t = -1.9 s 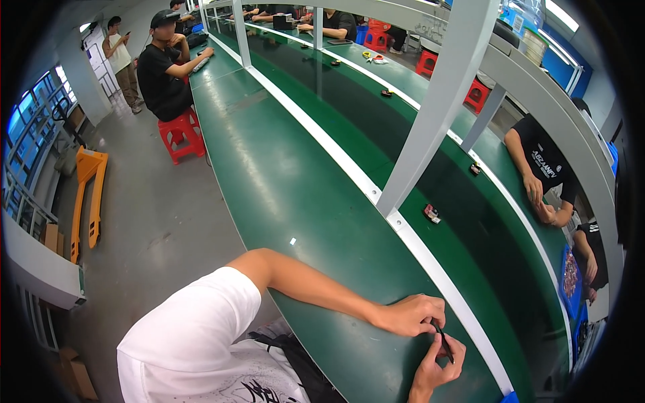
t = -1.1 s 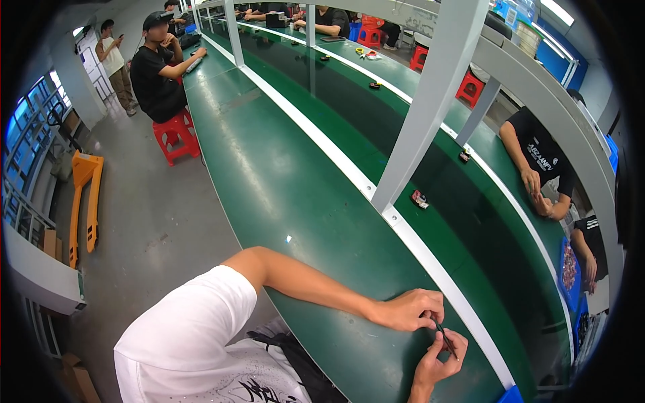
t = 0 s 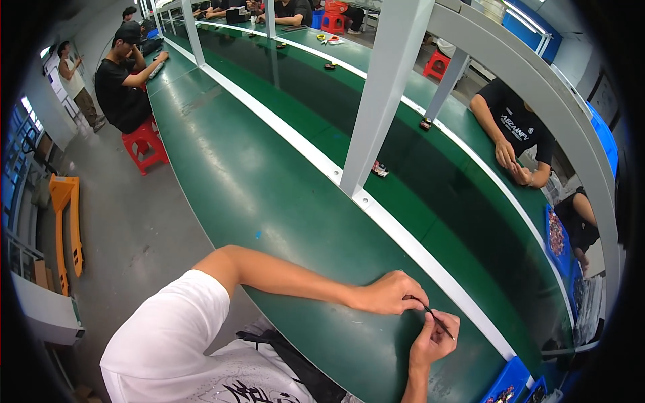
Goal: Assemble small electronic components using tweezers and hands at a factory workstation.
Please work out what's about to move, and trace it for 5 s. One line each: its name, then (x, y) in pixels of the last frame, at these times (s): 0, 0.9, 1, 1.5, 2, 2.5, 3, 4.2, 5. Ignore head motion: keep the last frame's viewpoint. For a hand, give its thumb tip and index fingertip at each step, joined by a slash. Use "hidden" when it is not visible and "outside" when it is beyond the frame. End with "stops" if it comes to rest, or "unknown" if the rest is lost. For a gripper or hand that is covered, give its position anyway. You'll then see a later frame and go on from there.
left hand: (420, 307)/(423, 304) (420, 307)/(421, 305) (419, 309)/(418, 306) (414, 308)/(418, 305) (407, 303)/(415, 300) (407, 302)/(414, 299) (408, 302)/(415, 301) (413, 298)/(420, 297) (411, 304)/(413, 301)

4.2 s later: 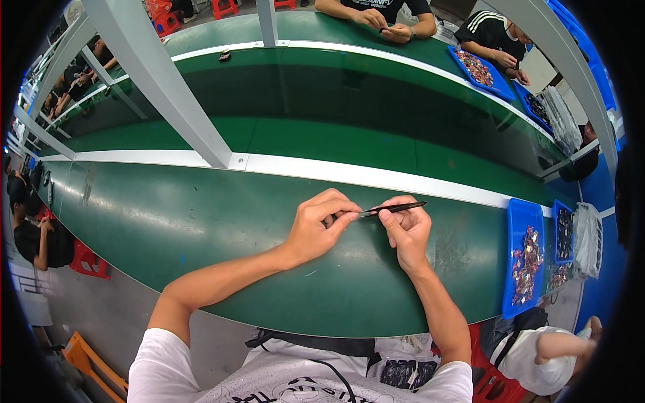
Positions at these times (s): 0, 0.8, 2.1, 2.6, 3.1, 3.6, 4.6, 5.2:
black tweezers: (395, 208) (390, 213) (388, 220) (386, 213) stops
right hand: (382, 211)/(386, 204) (372, 216)/(377, 212) (368, 222)/(371, 215) (369, 221)/(372, 214) stops

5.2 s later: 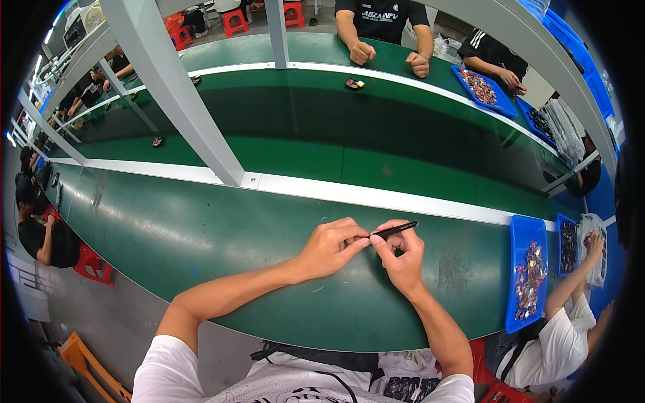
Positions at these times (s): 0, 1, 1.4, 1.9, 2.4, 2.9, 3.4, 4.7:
black tweezers: (389, 231) (390, 233) (397, 228) (399, 220) (399, 218) (400, 219) (399, 221) (393, 220)
left hand: (366, 242)/(366, 236) (366, 244)/(367, 237) (368, 239)/(369, 233) (373, 233)/(371, 227) (372, 232)/(372, 225) (372, 232)/(371, 226) (373, 233)/(371, 228) (306, 339)/(310, 326)
right hand: (374, 237)/(381, 229) (374, 239)/(381, 232) (379, 234)/(384, 227) (380, 226)/(386, 215) (380, 224)/(386, 213) (379, 225)/(385, 215) stops

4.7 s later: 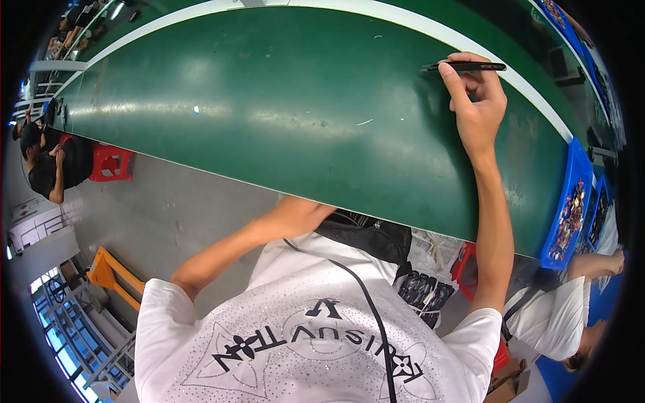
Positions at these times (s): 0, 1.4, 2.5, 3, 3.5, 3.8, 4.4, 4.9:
black tweezers: (468, 66) (466, 67) hidden hidden hidden hidden (410, 243) hidden
left hand: (335, 205)/(342, 188) (334, 200)/(339, 192) (387, 224)/(392, 218) (385, 227)/(388, 217) (397, 221)/(403, 214) (380, 223)/(390, 216) (386, 224)/(391, 218) (372, 224)/(376, 214)
right hand: (445, 67)/(452, 59) (444, 66)/(449, 59) (408, 231)/(415, 225) (401, 231)/(409, 221) (399, 231)/(410, 219) (403, 233)/(411, 225) (386, 247)/(398, 234) (388, 241)/(395, 237)

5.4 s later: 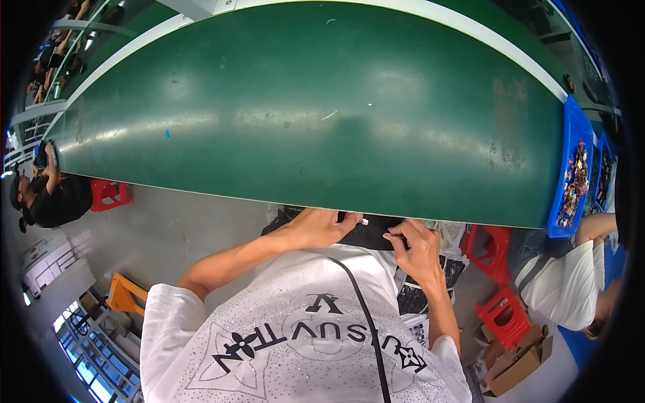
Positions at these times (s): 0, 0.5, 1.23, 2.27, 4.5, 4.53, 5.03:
left hand: (359, 217)/(358, 209) (356, 214)/(358, 201) (355, 217)/(354, 211) (336, 247)/(342, 209) (407, 58)/(410, 56) (407, 57)/(409, 55) (402, 60)/(406, 51)
right hand: (389, 234)/(395, 232) (356, 236)/(375, 208) (378, 229)/(381, 218) (380, 265)/(383, 261) (421, 52)/(427, 45) (420, 52)/(427, 45) (418, 53)/(422, 42)

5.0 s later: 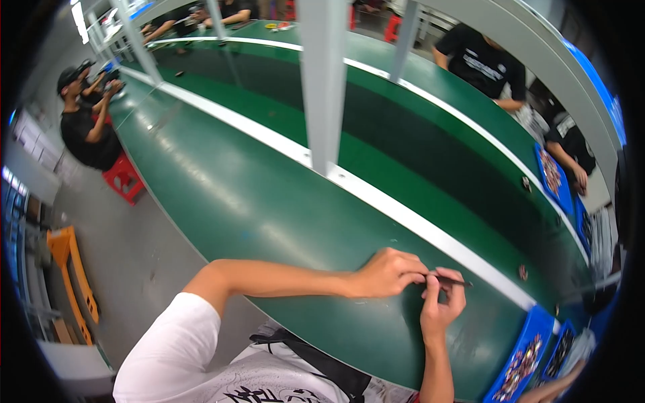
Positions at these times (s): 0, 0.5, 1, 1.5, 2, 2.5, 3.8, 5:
black tweezers: (447, 280) (442, 274) (432, 268) (432, 271) (448, 267) (445, 269) (431, 261) (453, 274)
small black electronic assembly with red board and yellow battery: (523, 272) (523, 272) (523, 272) (523, 272) (523, 272) (523, 272) (523, 272) (428, 262)
left hand: (420, 277)/(425, 272) (398, 266)/(424, 242) (397, 227)/(390, 245) (406, 240)/(400, 245) (408, 240)/(407, 237) (409, 244)/(407, 238) (494, 228)/(489, 227) (416, 244)/(413, 241)
right hand: (432, 276)/(438, 270) (429, 268)/(435, 266) (419, 264)/(426, 261) (419, 266)/(427, 262) (433, 266)/(441, 259) (431, 266)/(438, 262) (418, 262)/(426, 258) (441, 268)/(448, 267)

